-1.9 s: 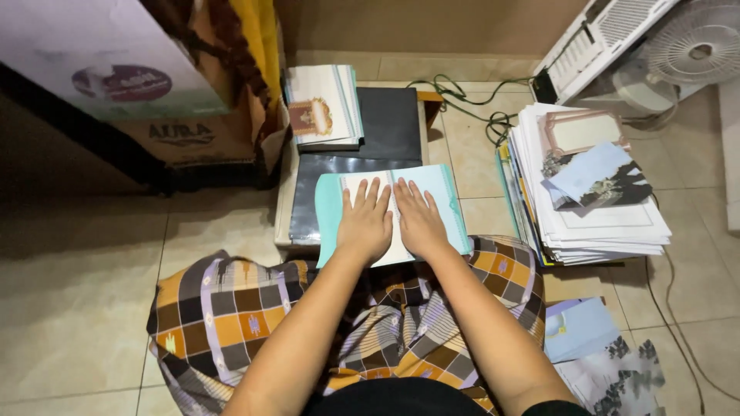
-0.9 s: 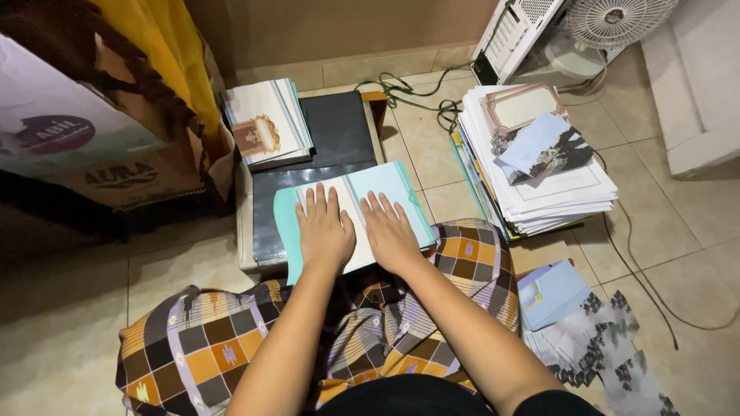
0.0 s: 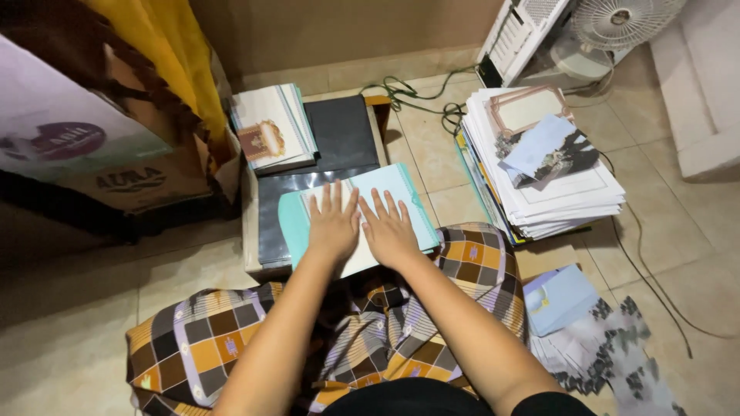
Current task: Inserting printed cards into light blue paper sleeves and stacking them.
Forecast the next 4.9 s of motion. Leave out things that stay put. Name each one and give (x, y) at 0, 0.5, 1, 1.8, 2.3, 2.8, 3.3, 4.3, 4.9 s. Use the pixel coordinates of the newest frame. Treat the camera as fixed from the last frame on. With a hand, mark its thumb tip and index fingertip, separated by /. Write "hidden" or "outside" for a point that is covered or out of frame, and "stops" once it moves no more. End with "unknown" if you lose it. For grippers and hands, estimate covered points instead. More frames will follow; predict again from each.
left hand: (358, 212)/(355, 191) (352, 215)/(347, 190) (351, 204)/(343, 181) (357, 200)/(353, 178) (357, 218)/(351, 193) (355, 217)/(349, 191) (356, 216)/(349, 192) (347, 209)/(343, 184) (340, 207)/(332, 185)
right hand: (366, 223)/(362, 200) (379, 231)/(355, 209) (372, 228)/(359, 208) (377, 226)/(368, 203) (375, 227)/(364, 204) (363, 203)/(353, 182) (371, 213)/(363, 191) (375, 235)/(352, 213) (357, 223)/(348, 201)

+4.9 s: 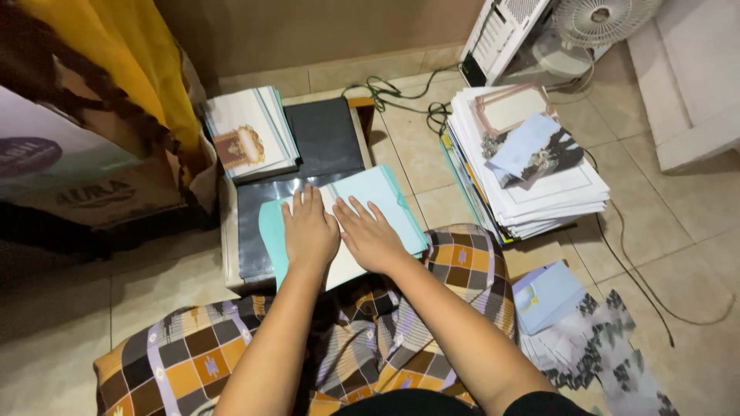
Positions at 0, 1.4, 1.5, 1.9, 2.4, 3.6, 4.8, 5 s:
cream and teal printed folding card: (310, 243) (317, 238) (320, 234) (335, 210) (330, 243) stops
left hand: (326, 214)/(316, 191) (323, 218)/(312, 193) (324, 219)/(320, 190) (313, 233)/(324, 213) (338, 235)/(334, 201) (338, 233)/(333, 205) (327, 216)/(316, 192) (338, 224)/(327, 198)
right hand: (344, 232)/(334, 208) (360, 255)/(363, 229) (359, 258)/(352, 240) (376, 218)/(407, 169) (364, 237)/(357, 215) (361, 233)/(344, 212) (363, 249)/(345, 227) (369, 250)/(350, 227)

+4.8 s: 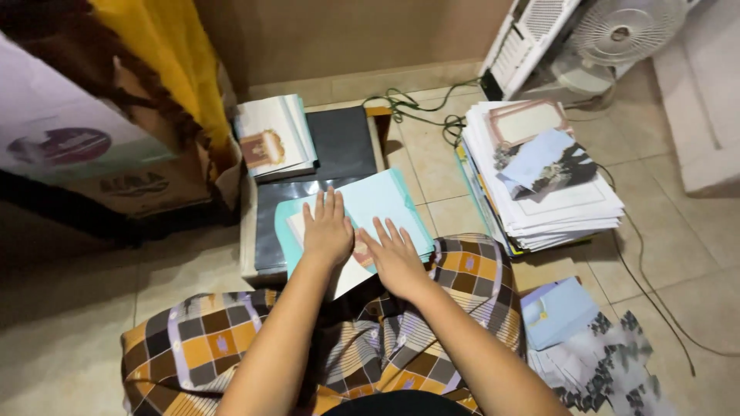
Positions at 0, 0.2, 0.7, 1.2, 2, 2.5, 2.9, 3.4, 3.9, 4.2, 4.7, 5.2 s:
left hand: (345, 220)/(337, 197) (355, 227)/(346, 203) (349, 228)/(344, 204) (358, 244)/(352, 220) (351, 228)/(349, 205) (360, 245)/(355, 221) (342, 243)/(341, 227) (345, 237)/(357, 219) (342, 235)/(343, 217) (344, 235)/(340, 211) stops
right hand: (376, 251)/(361, 230) (382, 253)/(366, 230) (374, 241)/(358, 219) (366, 238)/(357, 212) (375, 237)/(360, 215) (372, 231)/(355, 208) (357, 252)/(368, 225) (380, 239)/(370, 211) (366, 225)/(350, 228) (369, 245)/(347, 225) (361, 229)/(341, 209) (363, 231)/(342, 212)

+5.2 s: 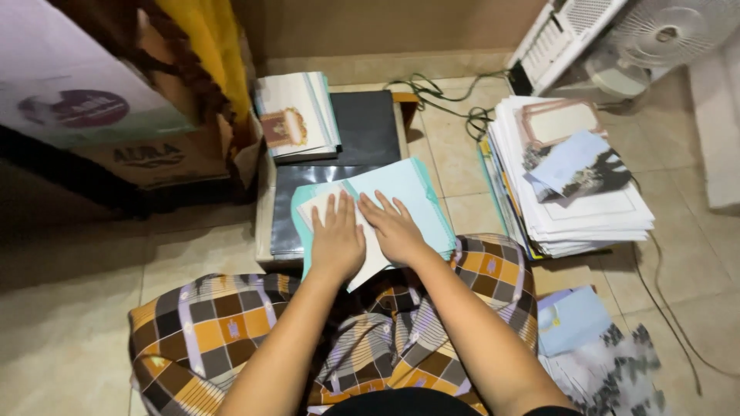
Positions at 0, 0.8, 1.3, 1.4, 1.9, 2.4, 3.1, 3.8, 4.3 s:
cream and teal printed folding card: (345, 233) (347, 237) (344, 236) (347, 238) (348, 237) (348, 234) (346, 230) (377, 109) (296, 117)
left hand: (359, 227)/(350, 201) (367, 234)/(360, 208) (359, 221)/(351, 196) (363, 232)/(355, 204) (356, 223)/(338, 199) (352, 211)/(336, 188) (376, 278)/(351, 231) (356, 231)/(344, 196) (331, 223)/(308, 197)
right hand: (378, 223)/(357, 202) (379, 226)/(363, 203) (379, 234)/(368, 210) (373, 223)/(361, 199) (380, 230)/(356, 210) (382, 240)/(362, 217) (354, 217)/(344, 199) (385, 163)/(386, 132) (286, 165)/(286, 143)

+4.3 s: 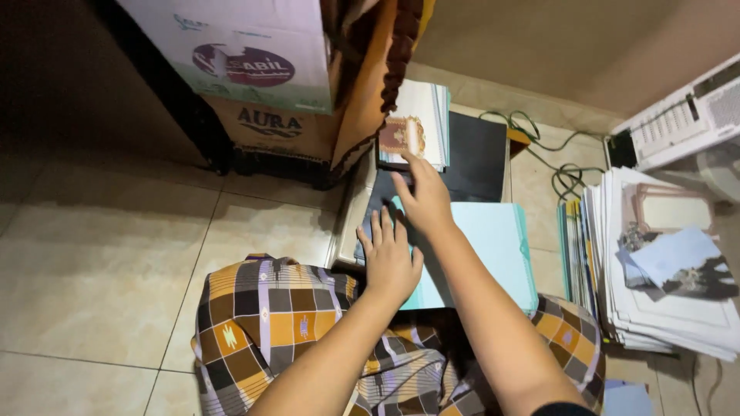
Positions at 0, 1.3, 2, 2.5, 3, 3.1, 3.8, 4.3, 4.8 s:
stack of unfolded light blue sheets: (465, 255) (484, 264) (480, 254) (464, 267) (497, 275) stops
cream and teal printed folding card: hidden hidden hidden hidden (470, 262) (470, 265) (462, 257) (441, 251) (427, 260)
left hand: (415, 249)/(399, 215) (416, 257)/(436, 231) (416, 242)/(413, 226) (427, 254)/(425, 226) (467, 275)/(472, 263) (470, 268)/(473, 259) (460, 248)/(455, 235) (441, 248)/(447, 221) (446, 259)/(456, 234)
right hand: (395, 177)/(401, 155) (552, 281)/(558, 268) (517, 279)/(528, 259) (507, 270)/(508, 256) (545, 273)/(527, 260) (558, 280)/(551, 248) (483, 284)/(471, 248) (523, 329)/(533, 281) (470, 286)/(457, 251)

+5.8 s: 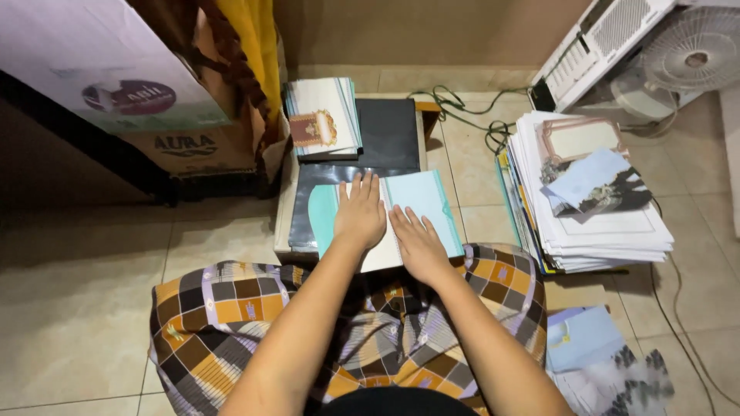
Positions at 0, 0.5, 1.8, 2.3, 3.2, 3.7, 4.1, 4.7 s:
cream and teal printed folding card: (358, 226) (356, 228) (350, 222) (356, 221) (403, 200) (372, 219) (366, 224) (363, 228)
left hand: (379, 201)/(375, 179) (376, 197)/(371, 176) (367, 191)/(366, 176) (360, 191)/(365, 175) (363, 204)/(372, 193) (370, 204)/(370, 181) (386, 212)/(384, 192) (374, 211)/(369, 187)
right hand: (401, 235)/(390, 211) (392, 209)/(385, 186) (387, 194)/(384, 174) (396, 249)/(399, 225) (443, 231)/(471, 203) (409, 233)/(409, 216) (403, 242)/(390, 229) (403, 235)/(380, 209)

